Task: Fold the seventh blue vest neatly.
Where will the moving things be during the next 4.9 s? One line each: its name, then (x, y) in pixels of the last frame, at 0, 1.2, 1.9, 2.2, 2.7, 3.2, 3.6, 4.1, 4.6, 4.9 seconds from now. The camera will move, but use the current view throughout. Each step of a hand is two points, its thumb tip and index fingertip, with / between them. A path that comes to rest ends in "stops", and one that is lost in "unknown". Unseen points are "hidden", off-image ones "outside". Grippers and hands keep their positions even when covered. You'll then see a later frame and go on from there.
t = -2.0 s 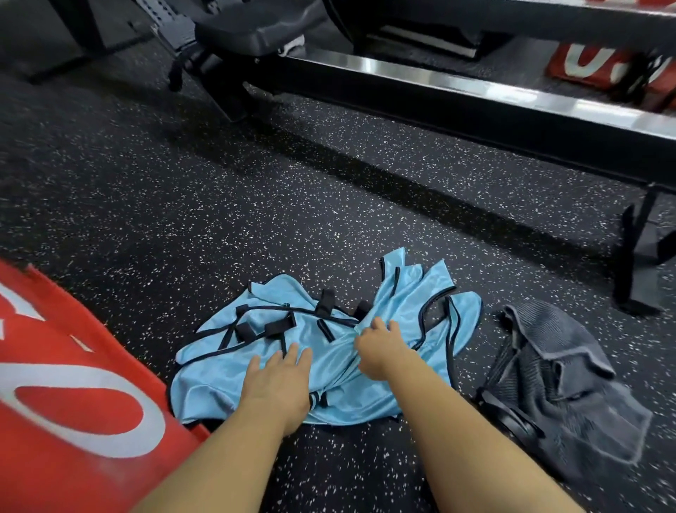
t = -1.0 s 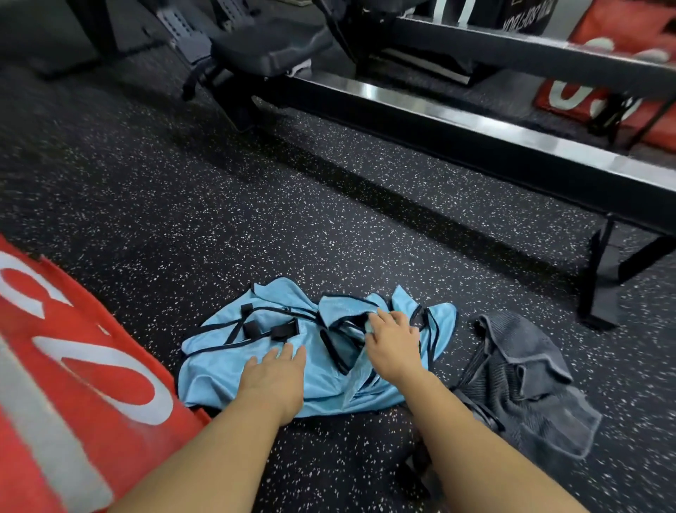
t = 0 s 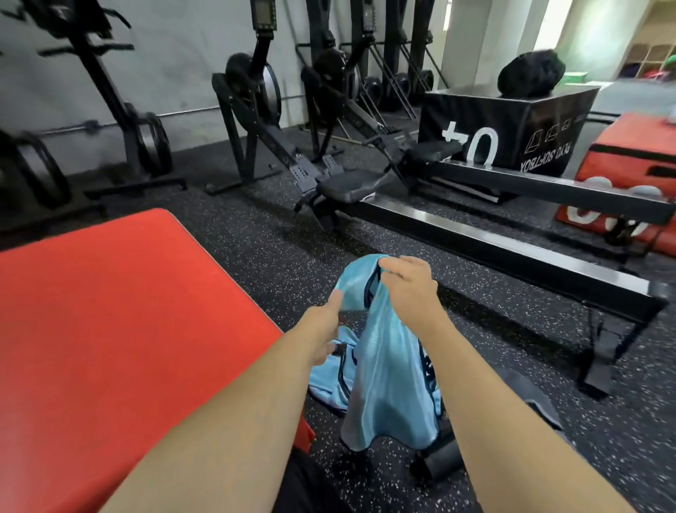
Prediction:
light blue vest with black trim: (387, 365) (371, 380) (369, 373) (352, 373) (361, 375) (339, 355) (354, 362) (345, 335) (349, 344) (350, 351)
left hand: (340, 289)/(339, 315) (381, 279)/(382, 280) (360, 277)/(354, 282) (369, 266)/(366, 260) (323, 298)/(322, 301) (347, 282)/(351, 281) (308, 274)/(304, 278) (235, 267)/(253, 260) (250, 226)/(260, 232) (247, 201)/(260, 207)
right hand: (382, 275)/(375, 283) (368, 263)/(356, 247) (397, 234)/(407, 242) (362, 269)/(400, 267) (444, 242)/(449, 249) (344, 286)/(362, 287) (371, 272)/(395, 283) (379, 253)/(398, 268) (387, 253)/(405, 243) (421, 239)/(428, 241)

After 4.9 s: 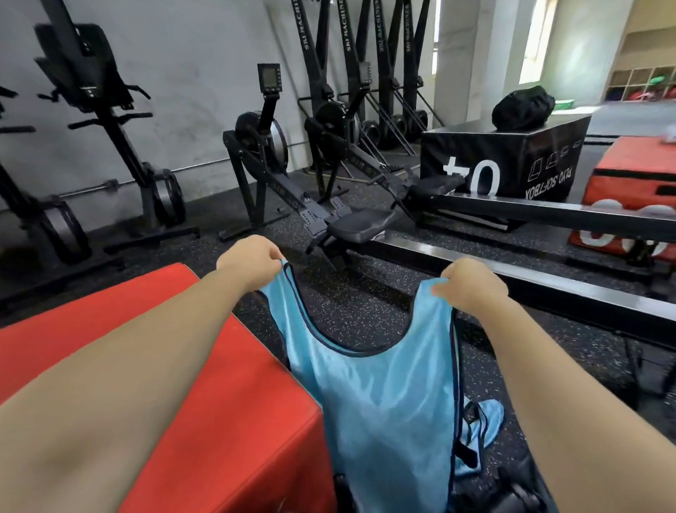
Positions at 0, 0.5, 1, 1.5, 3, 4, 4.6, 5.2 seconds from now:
light blue vest with black trim: (386, 413) (347, 304) (268, 291) (154, 333) (61, 428) (31, 469) (39, 471) (40, 470)
left hand: (270, 261)/(283, 265) (268, 196)/(280, 197) (121, 228)/(125, 233) (49, 269)/(40, 302) outside/(56, 454) outside outside outside
right hand: (446, 287)/(454, 290) (411, 224)/(409, 233) (281, 236)/(280, 246) (142, 292)/(140, 293) (238, 389)/(239, 356) (271, 392)/(263, 391) (197, 431)/(195, 425) (267, 382)/(282, 372)

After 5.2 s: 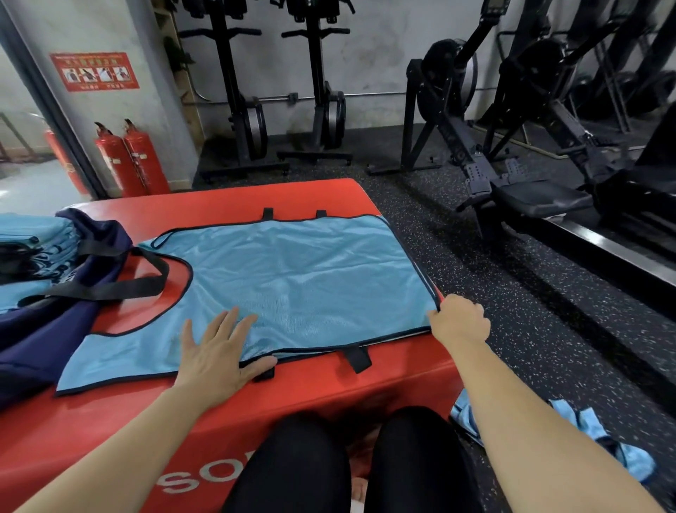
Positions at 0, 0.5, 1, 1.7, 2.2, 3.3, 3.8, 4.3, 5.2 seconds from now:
light blue vest with black trim: (280, 291) (285, 292) (283, 303) (283, 303) (283, 303) (287, 300) (283, 290) (299, 324) (288, 332)
left hand: (274, 355)/(253, 312) (278, 364)/(250, 301) (285, 335)/(254, 291) (284, 367)/(240, 318) (321, 297)/(293, 254) (252, 236)/(247, 224) (247, 232)/(245, 226) (238, 296)/(242, 293) (240, 368)/(213, 372)
right hand: (435, 308)/(448, 307) (435, 309)/(449, 305) (389, 303)/(410, 280) (363, 341)/(387, 300) (332, 276)/(343, 248) (359, 232)/(357, 227) (366, 225)/(363, 221) (394, 279)/(384, 278) (433, 327)/(419, 324)

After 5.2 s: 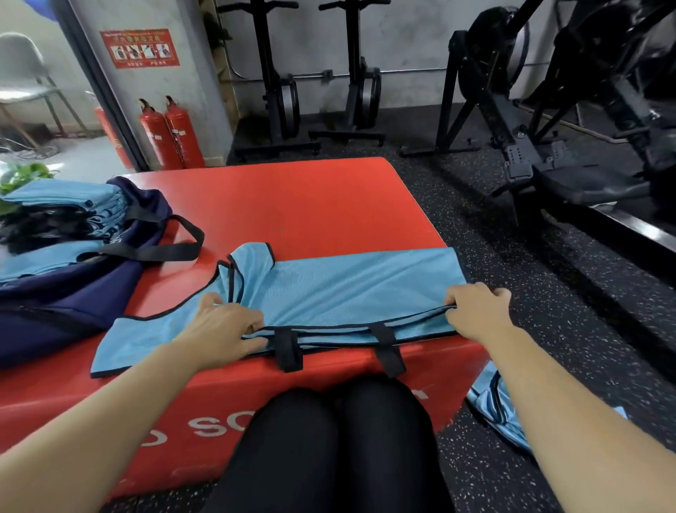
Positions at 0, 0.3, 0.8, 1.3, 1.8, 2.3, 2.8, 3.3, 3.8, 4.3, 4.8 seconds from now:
light blue vest with black trim: (312, 299) (313, 304) (315, 308) (321, 303) (317, 305) (317, 305) (321, 308) (322, 304) (339, 290) (343, 291) (326, 292)
left hand: (266, 330)/(242, 331) (264, 338)/(246, 342) (274, 322)/(275, 326) (353, 340)/(344, 282) (355, 340)/(344, 281) (355, 341)/(345, 280) (357, 340)/(345, 281) (362, 334)/(348, 278) (387, 320)/(370, 267) (338, 314)/(317, 273) (184, 302)/(190, 269)
right hand: (456, 307)/(442, 302) (465, 311)/(452, 310) (455, 299)/(454, 311) (403, 285)/(418, 262) (455, 280)/(466, 282) (447, 272)/(471, 277) (443, 274)/(454, 278) (446, 268)/(451, 262) (435, 254)/(443, 236) (366, 272)/(383, 251) (267, 272)/(265, 273)

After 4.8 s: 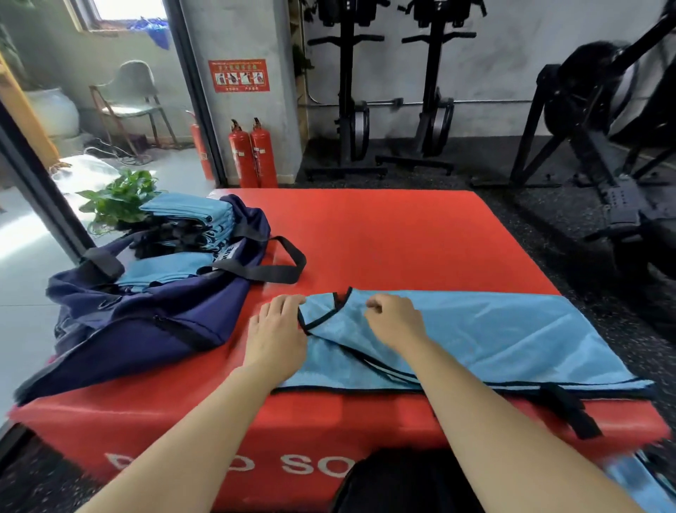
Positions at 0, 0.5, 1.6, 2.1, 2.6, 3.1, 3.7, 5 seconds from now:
left hand: (294, 329)/(301, 295) (325, 324)/(318, 322) (284, 353)/(257, 350) (284, 337)/(259, 341) (265, 361)/(246, 357) (254, 365)/(239, 379) (266, 348)/(271, 341) (244, 372)/(236, 348)
right hand: (376, 308)/(369, 308) (388, 319)/(374, 308) (342, 348)/(363, 317) (324, 363)/(361, 317) (303, 371)/(332, 331) (304, 368)/(333, 330) (307, 360)/(332, 319) (324, 384)/(340, 345)

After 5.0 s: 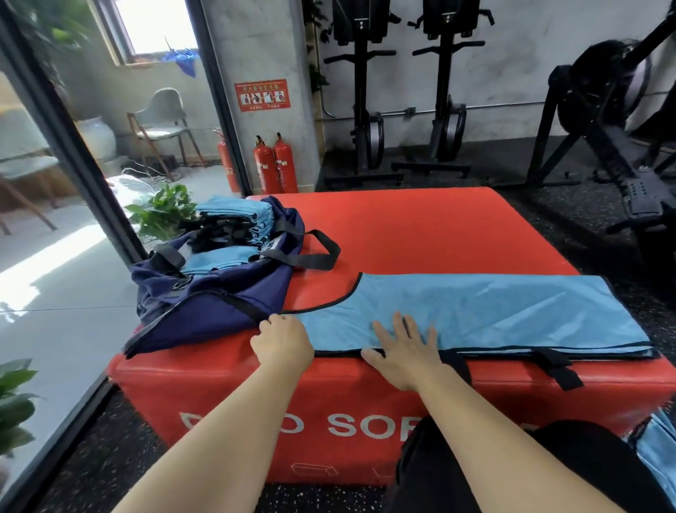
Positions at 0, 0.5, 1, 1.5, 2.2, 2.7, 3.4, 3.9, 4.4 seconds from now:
light blue vest with black trim: (465, 315) (463, 314) (459, 314) (408, 313) (460, 313) (463, 314) (458, 318) (464, 318) (467, 320)
left hand: (295, 338)/(286, 321) (299, 317)/(285, 315) (287, 335)/(300, 309) (250, 271)/(265, 250) (475, 284)/(480, 264) (473, 291)/(480, 263) (410, 320)/(401, 297) (454, 331)/(426, 294) (459, 351)/(441, 303)
right hand: (365, 346)/(376, 317) (363, 353)/(374, 317) (363, 353)/(374, 317) (313, 328)/(320, 305) (519, 313)/(506, 300) (514, 290)/(529, 322) (553, 330)/(555, 334) (557, 328)/(558, 328) (510, 332)/(510, 309)

